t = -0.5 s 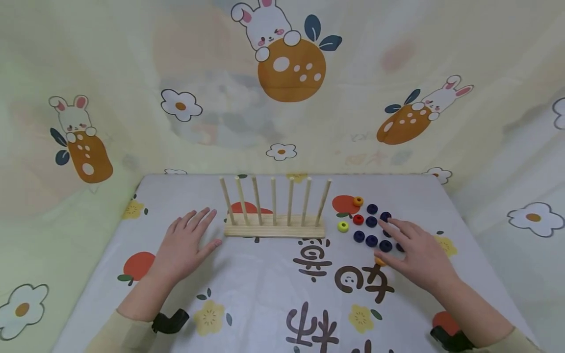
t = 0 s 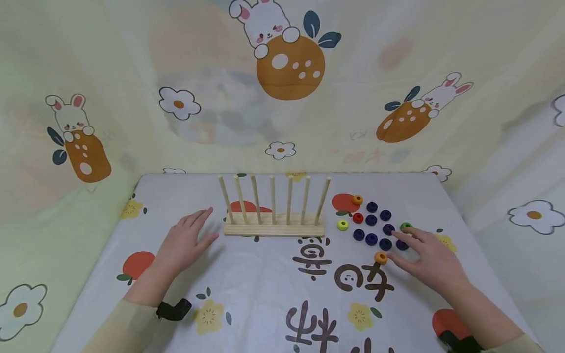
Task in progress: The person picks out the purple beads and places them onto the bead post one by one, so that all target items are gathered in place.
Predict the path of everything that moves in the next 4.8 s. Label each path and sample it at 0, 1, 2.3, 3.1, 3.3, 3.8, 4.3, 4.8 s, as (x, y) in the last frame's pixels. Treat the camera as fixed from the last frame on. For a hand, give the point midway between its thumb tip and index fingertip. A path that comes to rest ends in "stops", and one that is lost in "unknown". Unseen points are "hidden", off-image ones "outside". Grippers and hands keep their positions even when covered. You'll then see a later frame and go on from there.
dark purple bead: (402, 244) (402, 244) (403, 244) (400, 232) (395, 227) (385, 220) (374, 213) (366, 205)
left hand: (227, 221) (238, 220) stops
right hand: (396, 243) (412, 244) (409, 246) (403, 233) (400, 229) (391, 222) (380, 215) (371, 208)

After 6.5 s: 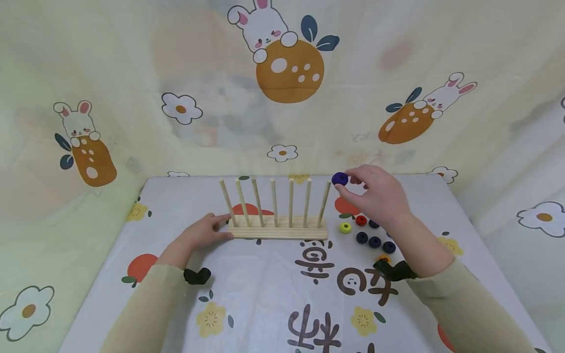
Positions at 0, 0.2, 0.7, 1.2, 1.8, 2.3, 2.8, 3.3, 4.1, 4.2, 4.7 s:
dark purple bead: (340, 179) (337, 178) (333, 178) (329, 181) (329, 182) (318, 225) stops
right hand: (348, 182) (344, 181) (341, 181) (338, 185) (337, 186) (339, 191) (346, 197) (364, 214) (392, 240) (394, 242) (396, 247)

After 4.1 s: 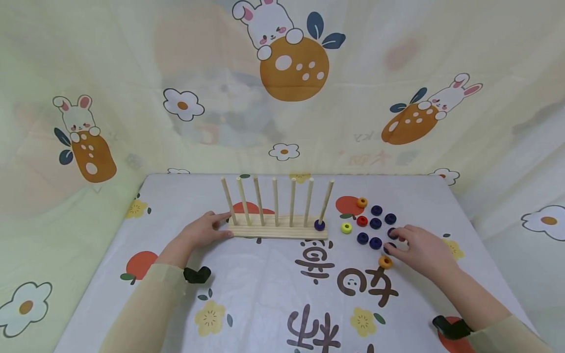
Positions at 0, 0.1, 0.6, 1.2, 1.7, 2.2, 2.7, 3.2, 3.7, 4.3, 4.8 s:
dark purple bead: (389, 248) (389, 248) (389, 248) (390, 247) (395, 241) (390, 234) (380, 227) (375, 218) (369, 209) (360, 191) (348, 180)
right hand: (394, 241) (395, 243) (397, 248) (396, 250) (401, 245) (395, 239) (387, 230) (381, 220) (375, 213) (367, 196) (356, 184)

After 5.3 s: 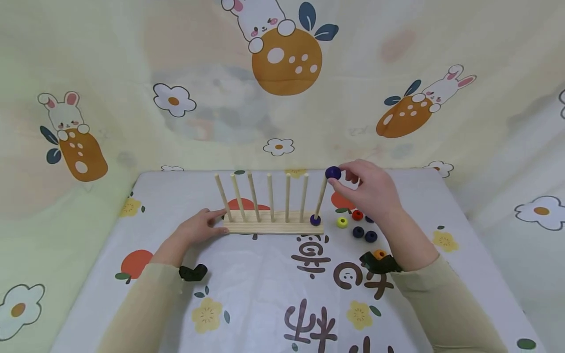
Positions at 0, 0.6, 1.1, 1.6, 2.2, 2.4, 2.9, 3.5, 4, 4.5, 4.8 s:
dark purple bead: (333, 174) (327, 173) (326, 175) (327, 177) (316, 216) stops
right hand: (342, 176) (335, 176) (334, 179) (335, 180) (336, 184) (339, 187) (349, 197) (364, 211) (376, 225) (381, 233) (379, 235)

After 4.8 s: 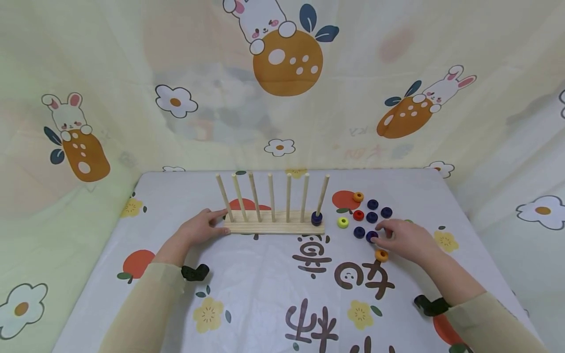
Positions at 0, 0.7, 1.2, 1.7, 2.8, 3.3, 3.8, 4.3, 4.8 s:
dark purple bead: (372, 236) (372, 236) (371, 237) (373, 233) (366, 213) (356, 204) (349, 194) (344, 185) (338, 177)
right hand: (380, 236) (377, 238) (377, 238) (378, 235) (374, 216) (364, 207) (357, 195) (353, 187) (346, 179)

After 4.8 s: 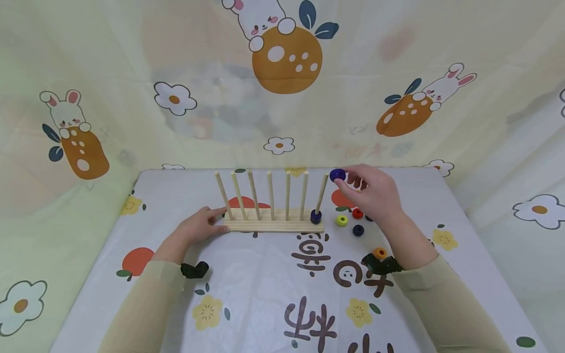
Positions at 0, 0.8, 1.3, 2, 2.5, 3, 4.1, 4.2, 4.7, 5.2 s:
dark purple bead: (337, 176) (329, 172) (327, 175) (317, 210) stops
right hand: (346, 178) (337, 175) (334, 176) (334, 178) (337, 186) (348, 202) (369, 226) (369, 226) (367, 230) (364, 230)

